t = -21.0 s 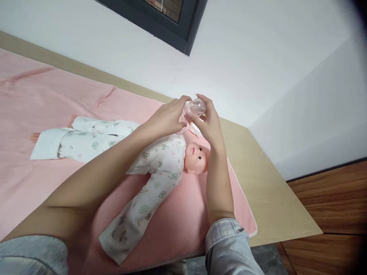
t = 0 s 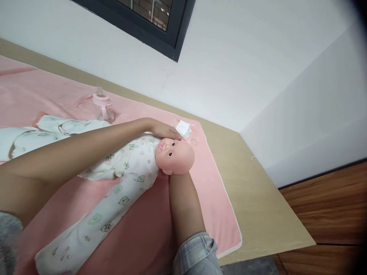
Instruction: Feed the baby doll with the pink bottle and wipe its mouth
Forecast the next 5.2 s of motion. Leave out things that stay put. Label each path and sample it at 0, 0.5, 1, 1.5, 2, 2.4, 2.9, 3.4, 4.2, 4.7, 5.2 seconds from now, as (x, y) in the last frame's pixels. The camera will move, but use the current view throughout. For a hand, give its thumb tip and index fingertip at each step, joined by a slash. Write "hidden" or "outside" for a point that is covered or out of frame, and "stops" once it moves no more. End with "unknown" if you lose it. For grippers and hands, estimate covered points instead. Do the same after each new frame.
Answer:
baby doll in white printed pajamas: (127, 158) (130, 161) (133, 163) (129, 155) (106, 155) stops
folded white tissue: (183, 127) (183, 127) (183, 127) (183, 127) (183, 127) (183, 127) (183, 128) (186, 121) (164, 132) (162, 153) (162, 155)
left hand: (183, 140)/(182, 147) (191, 142)/(187, 145) (190, 147)/(188, 151) (173, 129)/(173, 132) (157, 129)/(162, 132) (152, 125)/(158, 128) (147, 122)/(155, 124) (147, 123)/(155, 121) (168, 129)/(168, 127) (163, 151)/(163, 153) (163, 153)/(164, 154)

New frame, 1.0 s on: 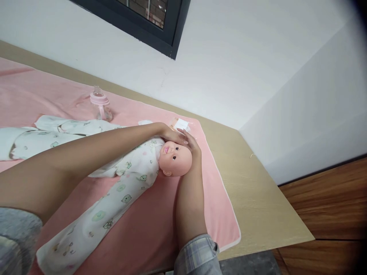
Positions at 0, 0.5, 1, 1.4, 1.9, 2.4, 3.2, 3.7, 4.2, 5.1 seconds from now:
baby doll in white printed pajamas: (130, 160) (127, 154) (103, 153) stops
folded white tissue: (182, 125) (182, 125) (182, 125) (182, 125) (181, 126) (183, 118) (156, 129) (156, 151) (157, 153) (161, 144)
left hand: (189, 145)/(187, 149) (171, 127)/(171, 131) (155, 127)/(160, 131) (149, 123)/(156, 126) (145, 120)/(153, 123) (144, 122)/(153, 119) (166, 128)/(166, 125) (161, 149)/(161, 151) (161, 151)/(162, 152) (163, 142)/(167, 143)
right hand: (184, 129)/(179, 129) (186, 130)/(181, 130) (187, 128)/(180, 128) (194, 127)/(188, 125) (186, 124)/(190, 121) (188, 118)/(192, 113) (166, 122)/(168, 116) (181, 132)/(182, 131) (177, 135)/(177, 135) (178, 138)/(179, 138)

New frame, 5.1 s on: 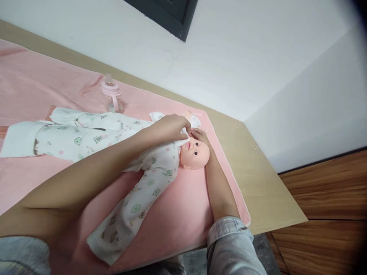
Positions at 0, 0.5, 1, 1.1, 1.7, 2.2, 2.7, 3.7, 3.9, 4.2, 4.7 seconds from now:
folded white tissue: (183, 138) (185, 145) (186, 143) (185, 143) (180, 138) (179, 143) (182, 139) (186, 142) (185, 141) (183, 131) (182, 123)
left hand: (184, 136)/(186, 138) (187, 143)/(191, 145) (186, 141)/(191, 143) (185, 141)/(190, 142) (184, 138)/(187, 139) (181, 144)/(183, 144) (183, 138)/(186, 139) (187, 140)/(190, 143) (187, 139)/(189, 140) (184, 129)/(186, 131) (180, 121)/(184, 117)

